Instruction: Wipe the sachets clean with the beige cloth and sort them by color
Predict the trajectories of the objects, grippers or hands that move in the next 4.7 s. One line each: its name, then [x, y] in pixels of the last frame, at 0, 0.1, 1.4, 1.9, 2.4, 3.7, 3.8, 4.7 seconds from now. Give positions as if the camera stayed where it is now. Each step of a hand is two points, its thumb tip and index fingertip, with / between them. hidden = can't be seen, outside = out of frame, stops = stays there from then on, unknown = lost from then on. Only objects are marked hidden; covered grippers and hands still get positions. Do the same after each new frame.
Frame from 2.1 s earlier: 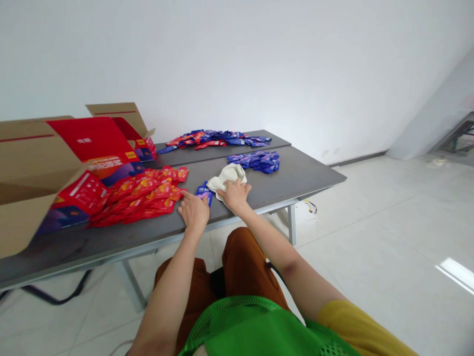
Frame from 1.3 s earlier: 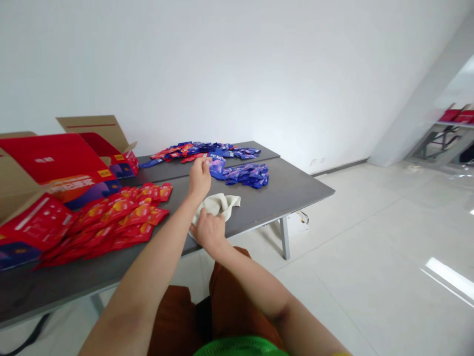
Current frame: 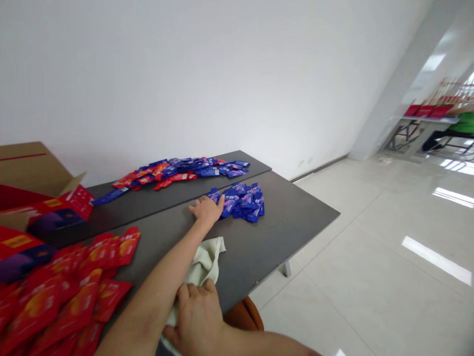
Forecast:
beige cloth: [200, 271] [202, 271] [197, 277] [200, 272] [203, 268] [194, 283] [174, 299] [171, 272]
red sachet: hidden hidden [163, 184] [162, 183] [159, 201] [161, 306] [141, 326] [140, 340]
left hand: [224, 197]/[206, 198] [230, 200]/[208, 199] [197, 195]/[199, 195] [188, 181]/[187, 173] [180, 190]/[177, 190] [161, 328]/[148, 301] [171, 329]/[152, 306] [165, 338]/[162, 314]
right hand: [160, 331]/[178, 301] [161, 331]/[178, 300] [184, 316]/[195, 289] unknown

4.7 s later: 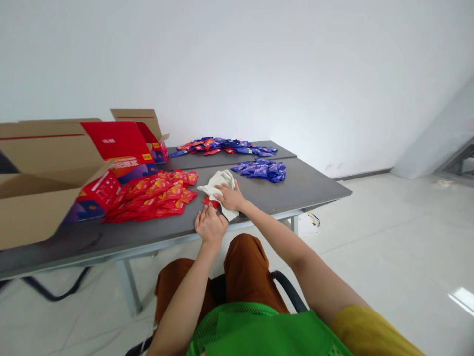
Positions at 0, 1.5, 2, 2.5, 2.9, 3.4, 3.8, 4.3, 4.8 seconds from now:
beige cloth: [221, 190] [233, 187] [218, 190] [213, 193] [230, 184] [218, 193] [224, 194] [224, 187] [224, 191]
right hand: [216, 195]/[214, 188] [226, 191]/[227, 187] [217, 199]/[216, 191] [215, 209]/[209, 199] [224, 194]/[225, 186] [218, 204]/[213, 198] [216, 198]/[215, 194] [220, 192]/[218, 187] [220, 195]/[217, 191]

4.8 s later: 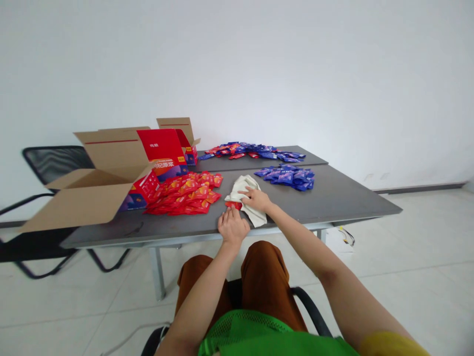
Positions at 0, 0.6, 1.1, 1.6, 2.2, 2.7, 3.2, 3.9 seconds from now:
beige cloth: [247, 195] [242, 193] [235, 195] [240, 195] [250, 190] [252, 188] [248, 192] [245, 195]
left hand: [240, 218]/[235, 207] [240, 218]/[235, 210] [239, 216]/[235, 216] [239, 217]/[236, 211] [242, 205]/[233, 197] [229, 198]/[226, 200] [238, 203]/[231, 200] [239, 208]/[227, 207]
right hand: [243, 199]/[239, 194] [237, 201]/[234, 195] [235, 208]/[229, 201] [237, 205]/[233, 198] [247, 196]/[246, 191] [255, 181]/[249, 185] [241, 198]/[238, 192] [240, 204]/[234, 201]

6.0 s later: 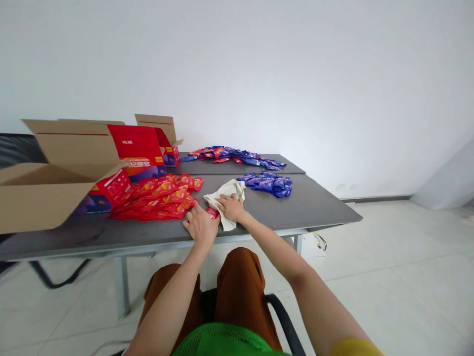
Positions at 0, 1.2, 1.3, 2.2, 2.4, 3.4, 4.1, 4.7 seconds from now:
beige cloth: [227, 200] [227, 211] [227, 211] [225, 210] [235, 209] [227, 212] [234, 211] [248, 214]
red sachet: [212, 212] hidden hidden hidden [208, 210] [215, 203] [211, 208] [202, 206]
left hand: [216, 212]/[198, 203] [211, 213]/[200, 202] [211, 214]/[200, 203] [204, 211]/[199, 203] [202, 210]/[199, 203] [203, 210]/[200, 206] [210, 210]/[198, 206] [205, 207]/[185, 200]
right hand: [216, 204]/[215, 200] [214, 211]/[213, 212] unknown

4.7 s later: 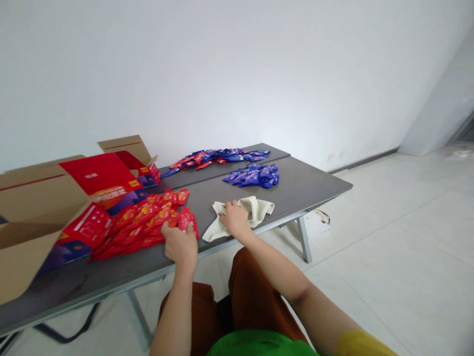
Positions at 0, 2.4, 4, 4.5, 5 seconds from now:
red sachet: hidden hidden [210, 160] [209, 189] [211, 219]
left hand: [189, 222]/[166, 221] [129, 190]/[125, 190] [207, 164]/[207, 165] [210, 184]/[202, 188] [218, 198]/[217, 192]
right hand: [224, 214]/[227, 209] [221, 212]/[226, 207] [222, 225]/[221, 215] [220, 216]/[221, 210] [231, 199]/[229, 197]

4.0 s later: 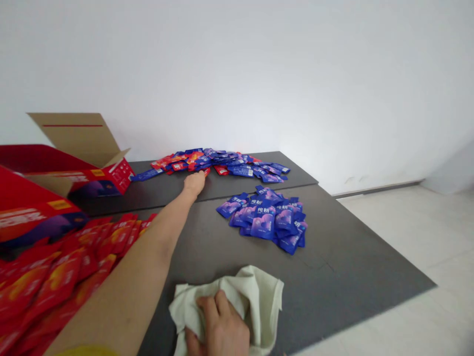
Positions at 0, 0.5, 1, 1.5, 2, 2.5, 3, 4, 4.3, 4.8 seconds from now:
beige cloth: [231, 304] [226, 323] [235, 342] [219, 325] [207, 310] [198, 298] [194, 309] [194, 308] [193, 336] [194, 312]
red sachet: [205, 172] [187, 246] outside [161, 330] outside outside outside outside [154, 331] outside
left hand: [201, 177]/[200, 176] [193, 230]/[179, 232] [196, 285]/[200, 257] outside/[171, 308] outside/[170, 307] [175, 355]/[171, 310] outside/[169, 310] outside/[171, 310] [179, 355]/[173, 309] outside/[174, 318]
right hand: [195, 333]/[198, 307] [192, 330]/[199, 304] [221, 318]/[218, 295] unknown

